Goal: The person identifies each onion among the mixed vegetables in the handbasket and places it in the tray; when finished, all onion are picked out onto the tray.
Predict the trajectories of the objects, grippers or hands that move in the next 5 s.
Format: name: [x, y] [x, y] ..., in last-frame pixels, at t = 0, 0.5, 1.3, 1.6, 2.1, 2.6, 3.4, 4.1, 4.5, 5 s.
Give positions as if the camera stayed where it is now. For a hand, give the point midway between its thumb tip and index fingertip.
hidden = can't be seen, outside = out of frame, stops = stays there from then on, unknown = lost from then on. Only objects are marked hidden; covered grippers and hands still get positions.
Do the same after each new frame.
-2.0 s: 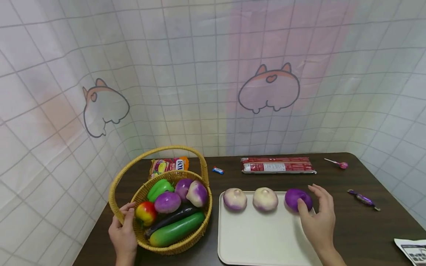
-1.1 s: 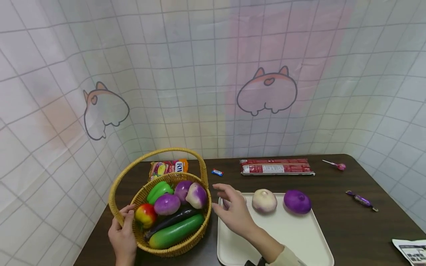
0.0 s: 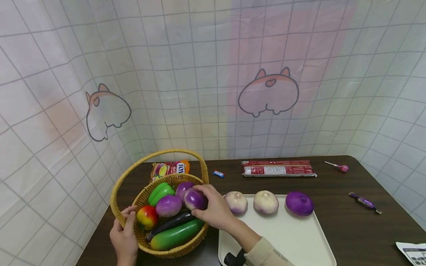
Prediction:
white and purple onion: [195, 199] [194, 200] [193, 201] [198, 200] [210, 200] [218, 205] [237, 225] [245, 230] stops
right hand: [192, 197] [191, 196] [190, 195] [195, 193] [206, 192] [215, 199] [234, 218] [243, 220] stops

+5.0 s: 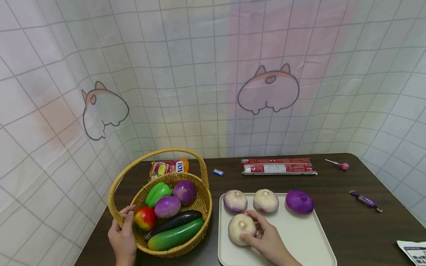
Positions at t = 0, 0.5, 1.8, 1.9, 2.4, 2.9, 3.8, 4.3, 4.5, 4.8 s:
right hand: [241, 220] [241, 222] [247, 210] [248, 207] [212, 207] [182, 203] [167, 198] [165, 199] [164, 201] [165, 203]

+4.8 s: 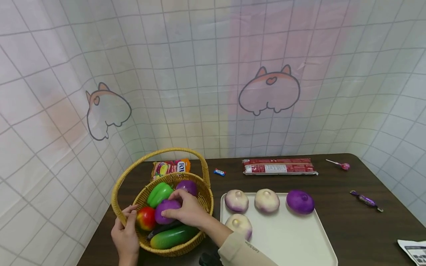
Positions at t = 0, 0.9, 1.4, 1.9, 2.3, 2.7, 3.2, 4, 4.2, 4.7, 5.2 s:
purple onion: [167, 211] [170, 211] [185, 217] [205, 215] [225, 209] [248, 210] [270, 217] [274, 227] stops
right hand: [167, 203] [166, 205] [180, 209] [200, 209] [220, 204] [241, 203] [264, 208] [268, 218] [267, 220] stops

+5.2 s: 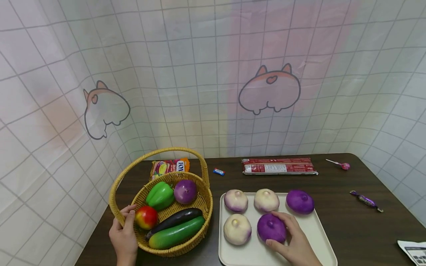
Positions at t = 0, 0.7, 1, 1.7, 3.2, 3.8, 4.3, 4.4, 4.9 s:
white and purple onion: [185, 191] [185, 191] [185, 191] hidden [183, 191] [183, 190] [180, 196] stops
right hand: [265, 222] [269, 218] [275, 212] [219, 209] [180, 189] [181, 185] [176, 194] stops

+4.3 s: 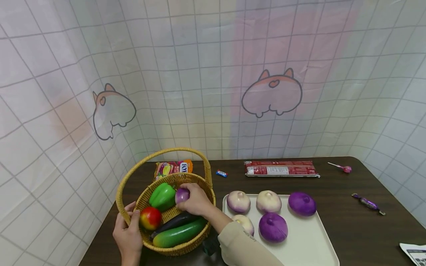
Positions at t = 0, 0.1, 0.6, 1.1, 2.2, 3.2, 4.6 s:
white and purple onion: [183, 197] [182, 197] [180, 198] [184, 198] [214, 211] [267, 211] [304, 219]
right hand: [180, 194] [179, 194] [179, 193] [180, 194] [209, 206] [260, 203] [298, 211]

